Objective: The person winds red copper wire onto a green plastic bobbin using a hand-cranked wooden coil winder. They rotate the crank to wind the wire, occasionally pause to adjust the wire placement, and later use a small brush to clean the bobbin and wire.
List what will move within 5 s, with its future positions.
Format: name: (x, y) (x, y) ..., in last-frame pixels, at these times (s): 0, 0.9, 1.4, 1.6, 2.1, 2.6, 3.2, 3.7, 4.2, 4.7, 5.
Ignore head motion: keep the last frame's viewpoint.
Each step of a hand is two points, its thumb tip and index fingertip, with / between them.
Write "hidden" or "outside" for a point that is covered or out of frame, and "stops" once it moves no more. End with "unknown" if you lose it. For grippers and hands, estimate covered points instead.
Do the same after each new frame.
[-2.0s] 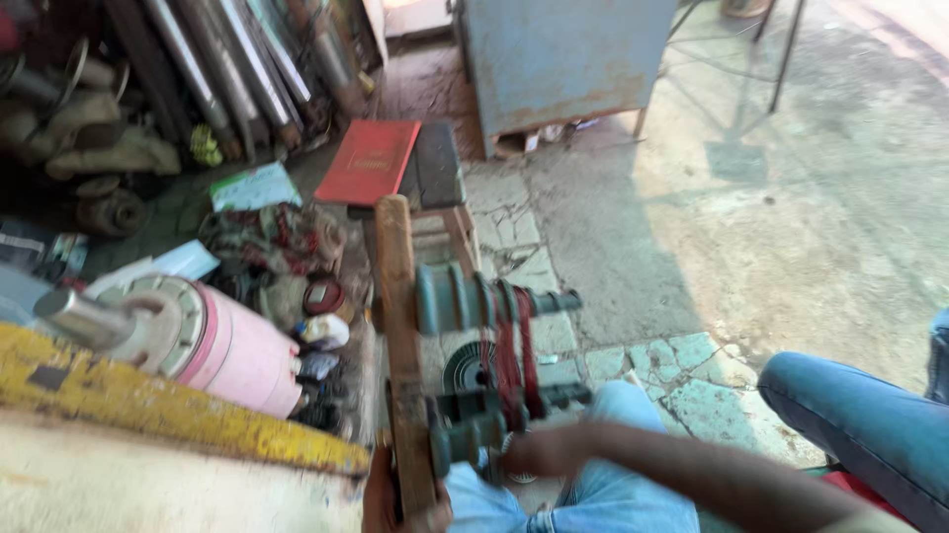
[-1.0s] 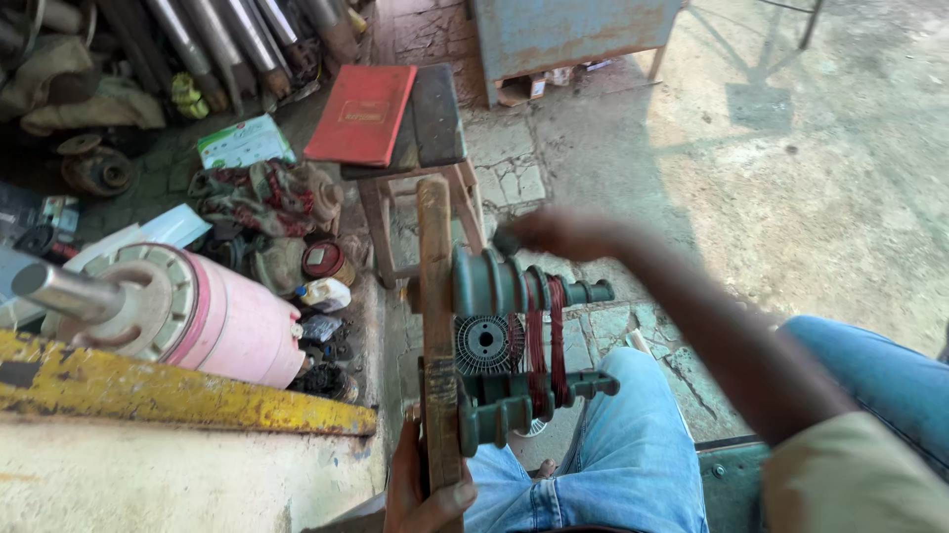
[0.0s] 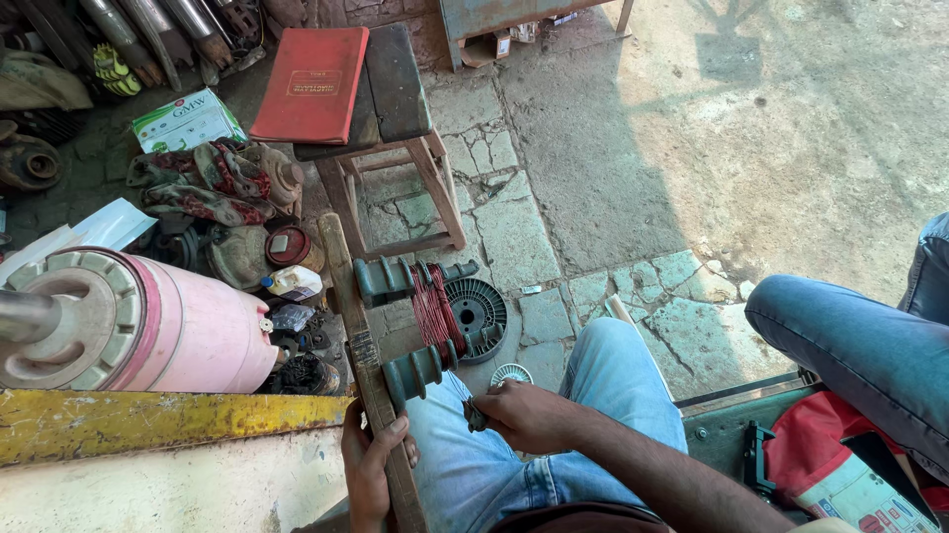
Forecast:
wooden coil winder with green bobbins and red wire: (362, 348) (352, 330) (350, 318) (350, 323) (350, 331) (378, 350) (347, 367) (375, 364) (365, 347) (351, 352) (341, 349)
small dark rag: (474, 415) (472, 398) (471, 374) (454, 395) (477, 420) (500, 157) (530, 482) (520, 392) (494, 359) (471, 374) (482, 426)
left hand: (399, 419)/(387, 398) (393, 405)/(381, 384) (392, 393)/(378, 371) (392, 395)/(377, 375) (395, 408)/(386, 382) (423, 444)/(398, 401) (398, 455)/(368, 408) (416, 451)/(387, 410) (410, 429)/(384, 399) (397, 427)/(375, 402) (392, 426)/(373, 398)
right hand: (483, 425)/(483, 418) (479, 407)/(479, 401) (475, 387)/(477, 382) (466, 403)/(463, 397) (483, 433)/(486, 430) (561, 164)/(529, 171) (571, 502)/(542, 492) (546, 400)/(540, 389) (516, 368)/(508, 355) (489, 381)/(483, 378) (494, 437)/(505, 433)

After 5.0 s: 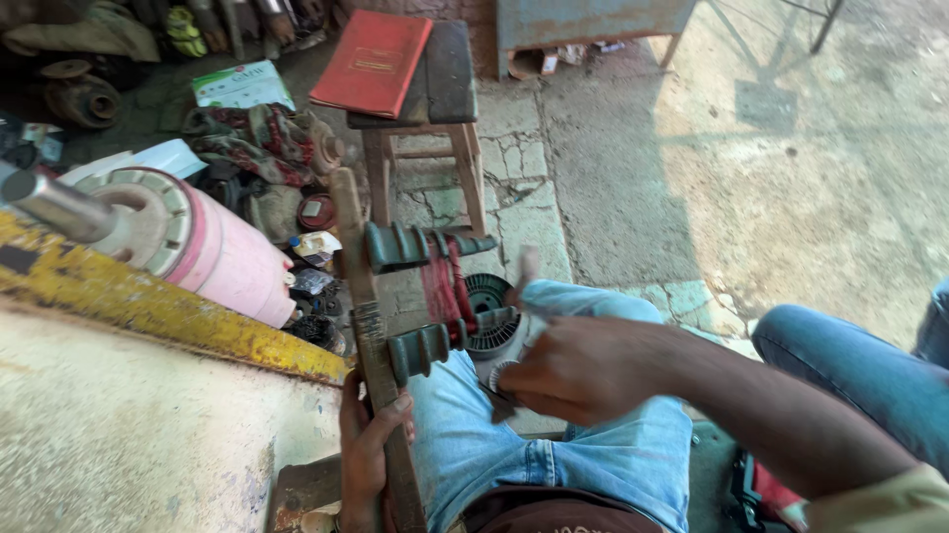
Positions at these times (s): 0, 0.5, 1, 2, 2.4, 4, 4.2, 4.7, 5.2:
wooden coil winder with green bobbins and red wire: (368, 317) (414, 331) (370, 348) (396, 339) (416, 346) (431, 339) (408, 345) (448, 346) (426, 336)
small dark rag: (501, 400) (521, 160) (520, 498) (584, 433) (488, 415) hidden hidden (545, 132) (602, 317)
left hand: (404, 398)/(389, 370) (439, 435)/(405, 373) (404, 426)/(393, 397) (425, 421)/(403, 385) (436, 448)/(410, 376) (443, 413)/(421, 367) (425, 447)/(407, 391) (456, 433)/(426, 366) (448, 444)/(417, 376)
right hand: (512, 410)/(521, 411) (545, 176)/(538, 176) (550, 510)/(554, 499) (619, 417)/(593, 418) (492, 412)/(477, 412) (505, 305)/(497, 308) (526, 515)/(516, 520) (554, 143)/(536, 137) (664, 309)/(644, 310)

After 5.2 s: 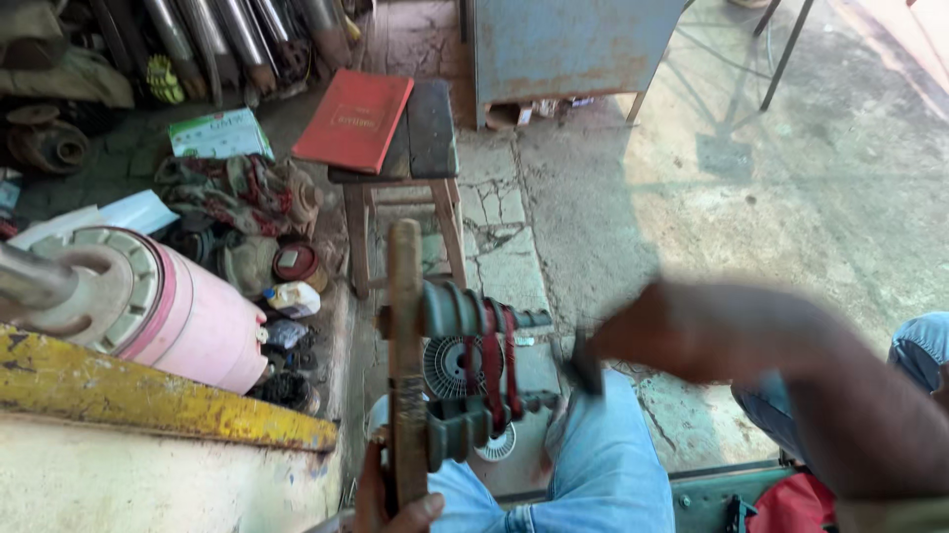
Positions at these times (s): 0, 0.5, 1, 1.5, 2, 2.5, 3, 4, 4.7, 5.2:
wooden coil winder with green bobbins and red wire: (408, 385) (369, 387) (411, 392) (407, 378) (372, 380) (363, 370) (412, 386) (362, 383) (395, 394) (381, 367)
small dark rag: (583, 366) (560, 315) (540, 269) (522, 229) (509, 242) (497, 254) (486, 264) outside (487, 266) hidden
left hand: (431, 500)/(398, 427) (399, 490)/(370, 429) (426, 468)/(393, 406) (428, 471)/(397, 404) (403, 472)/(374, 415) (399, 463)/(371, 404) (422, 461)/(396, 398) (394, 482)/(368, 429) (405, 473)/(390, 420) (412, 469)/(382, 416)
right hand: (642, 357)/(623, 358) (510, 528)/outside (470, 329)/(460, 331) (559, 240)/(530, 239) (583, 491)/(560, 498) (495, 484)/(472, 490) (478, 292)/(467, 296) outside (492, 284)/(492, 287) unknown

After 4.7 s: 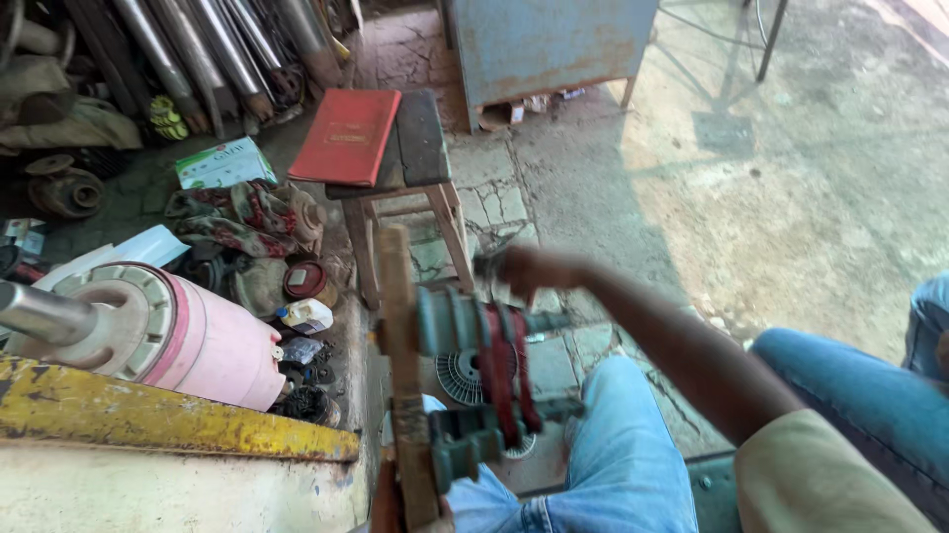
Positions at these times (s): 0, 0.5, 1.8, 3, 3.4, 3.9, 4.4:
wooden coil winder with green bobbins and red wire: (408, 403) (392, 378) (393, 389) (427, 392) (354, 395) (384, 379) (361, 396)
small dark rag: (488, 268) hidden hidden (496, 243) outside (498, 346) (489, 359)
left hand: (423, 480)/(406, 429) (430, 476)/(398, 426) (418, 478)/(398, 422) (448, 505)/(427, 430) (386, 487)/(375, 442) (423, 488)/(372, 410) (411, 511)/(374, 444)

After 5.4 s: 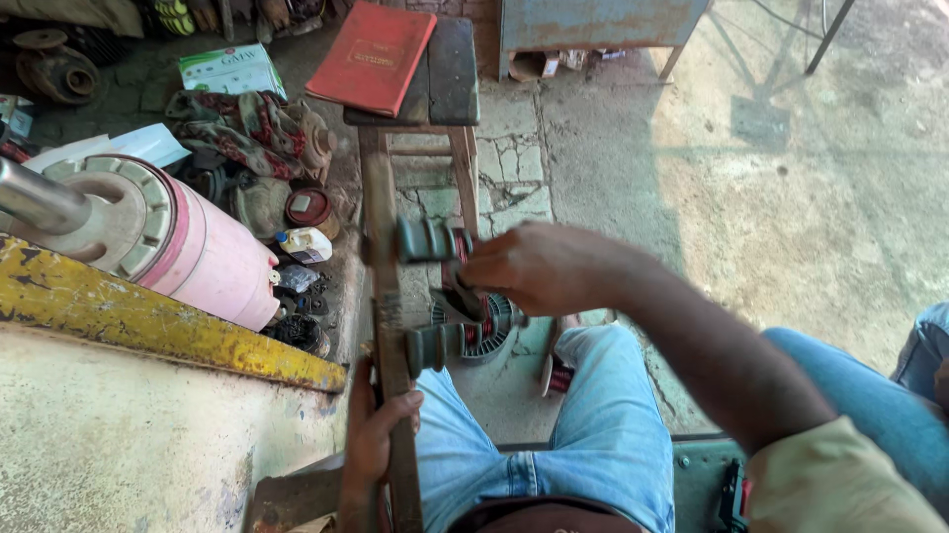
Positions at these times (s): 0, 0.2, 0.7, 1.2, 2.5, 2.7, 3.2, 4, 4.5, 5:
wooden coil winder with green bobbins and red wire: (389, 305) (353, 301) (348, 336) (341, 354) (300, 357) (305, 346) (342, 312) (367, 337) (278, 296) (368, 320)
small dark rag: (461, 293) (467, 303) (514, 247) hidden hidden (430, 419) (473, 490) hidden hidden hidden
left hand: (414, 394)/(392, 353) (388, 414)/(373, 353) (382, 459)/(378, 381) (379, 470)/(378, 384) (358, 482)/(358, 400) (352, 475)/(340, 399) (374, 407)/(365, 361) (412, 443)/(365, 372) (336, 403)/(307, 351) (379, 399)/(346, 357)
right hand: (497, 281)/(478, 285) (534, 282)/(496, 268) (563, 229)/(519, 232) (459, 311)/(442, 299) (423, 425)/(411, 423) (440, 440)/(432, 439) (499, 508)/(510, 495) (483, 228)/(471, 222) outside (453, 225)/(441, 213)

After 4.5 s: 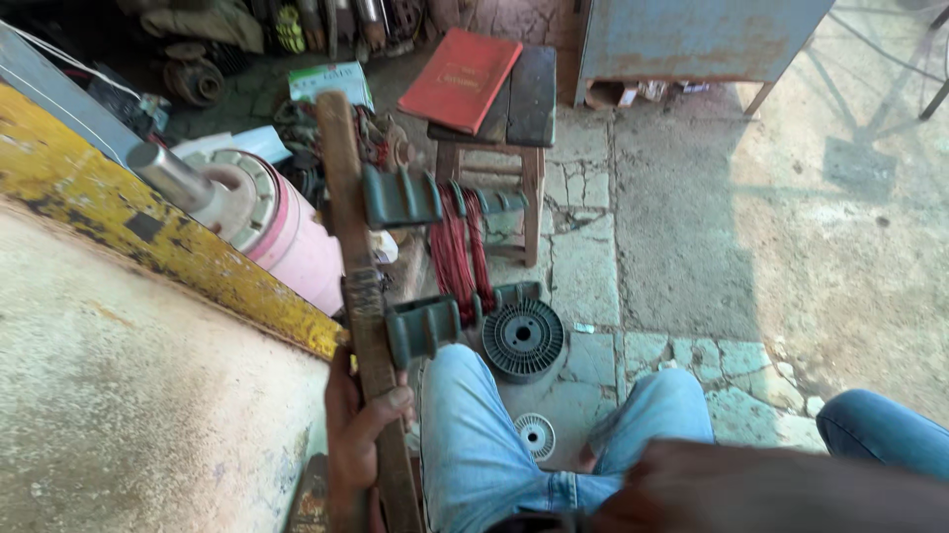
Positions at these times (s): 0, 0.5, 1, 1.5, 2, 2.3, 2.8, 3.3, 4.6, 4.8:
wooden coil winder with green bobbins and red wire: (363, 289) (434, 323) (433, 298) (479, 334) (395, 313) (393, 301) (463, 343) (403, 303) (423, 326) (397, 302)
small dark rag: hidden hidden (603, 376) (582, 205) (513, 514) (622, 471) (597, 64) (591, 509) hidden hidden
left hand: (402, 394)/(380, 343) (436, 399)/(410, 355) (455, 395)/(424, 341) (483, 446)/(467, 371) (417, 436)/(410, 373) (425, 412)/(407, 359) (480, 471)/(454, 373) (435, 408)/(412, 357) (448, 446)/(428, 366) (427, 424)/(409, 360)
right hand: outside (527, 242)/(515, 230) (633, 381)/(628, 379) (610, 221)/(586, 213) outside (674, 512)/(675, 487) (631, 130)/(637, 122) outside/(643, 518) (519, 395)/(511, 389) outside

